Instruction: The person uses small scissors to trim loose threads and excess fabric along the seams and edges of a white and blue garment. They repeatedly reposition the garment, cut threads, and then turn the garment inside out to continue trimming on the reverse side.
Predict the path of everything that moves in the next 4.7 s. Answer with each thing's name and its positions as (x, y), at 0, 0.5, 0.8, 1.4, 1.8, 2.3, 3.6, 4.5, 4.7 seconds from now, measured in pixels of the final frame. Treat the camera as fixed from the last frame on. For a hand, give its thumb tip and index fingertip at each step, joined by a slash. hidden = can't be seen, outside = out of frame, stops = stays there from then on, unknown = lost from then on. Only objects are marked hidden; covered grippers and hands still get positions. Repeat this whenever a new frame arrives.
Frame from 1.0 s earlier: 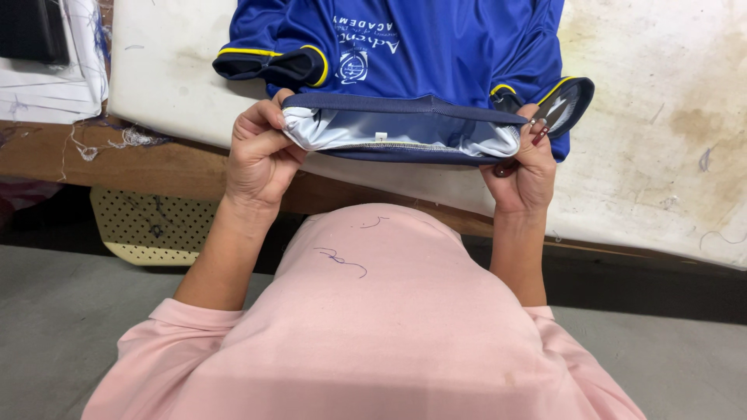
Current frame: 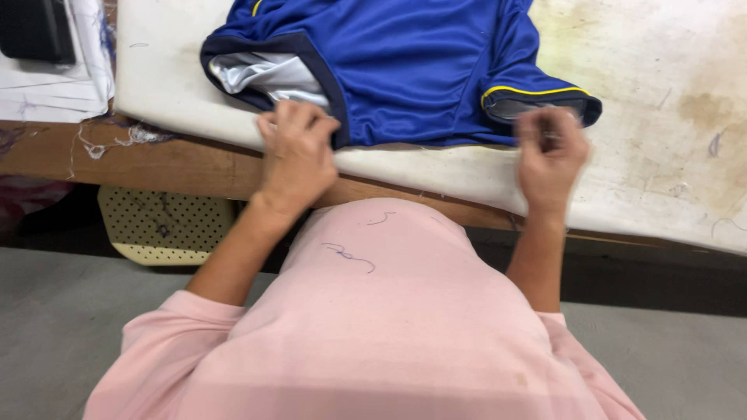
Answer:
blue jersey with yellow trim: (403, 64) (416, 58) (417, 53) (442, 36) (432, 42) (429, 46) (431, 48) (423, 54) (427, 46)
small thread snips: (546, 134) (425, 93) (430, 96) (441, 95) (483, 97) (376, 157) (408, 103) (394, 137) (433, 121)
left hand: (319, 141)/(332, 123) (348, 190)/(364, 173) (343, 188)/(356, 178) (277, 127)/(269, 124) (305, 129)/(306, 139) (328, 138)/(328, 147) (377, 149)/(368, 120) (374, 132)/(367, 117) (367, 135)/(361, 118)
right hand: (518, 117)/(521, 120) (403, 110)/(400, 113) (409, 113)/(405, 113) (418, 110)/(416, 115) (458, 100)/(460, 94) (364, 159)/(378, 141) (381, 124)/(379, 115) (387, 138)/(401, 136) (416, 126)/(435, 117)

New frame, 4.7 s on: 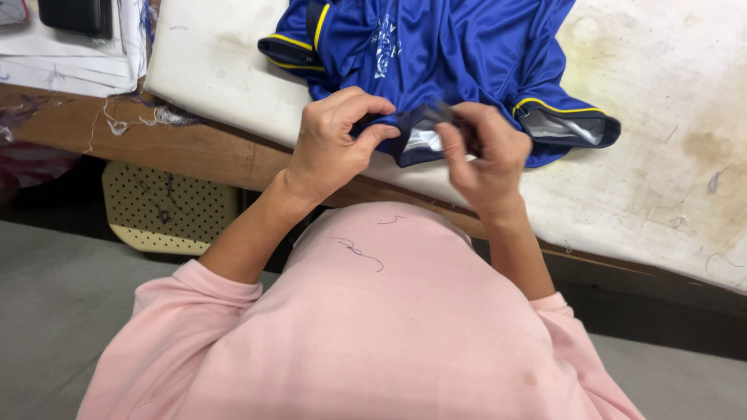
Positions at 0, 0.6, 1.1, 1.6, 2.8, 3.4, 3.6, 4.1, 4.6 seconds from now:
blue jersey with yellow trim: (444, 58) (443, 29) (464, 94) (417, 61) outside outside stops
small thread snips: (455, 123) (532, 222) (611, 322) (420, 203) (571, 163) hidden hidden hidden hidden
left hand: (390, 131)/(386, 113) (443, 218)/(484, 172) (457, 159)/(476, 156) (384, 130)/(386, 126) unknown
right hand: (438, 126)/(457, 119) (461, 221)/(479, 188) (579, 310)/(556, 286) (436, 214)/(425, 166) (526, 138)/(530, 137) (376, 45)/(380, 8) outside outside outside

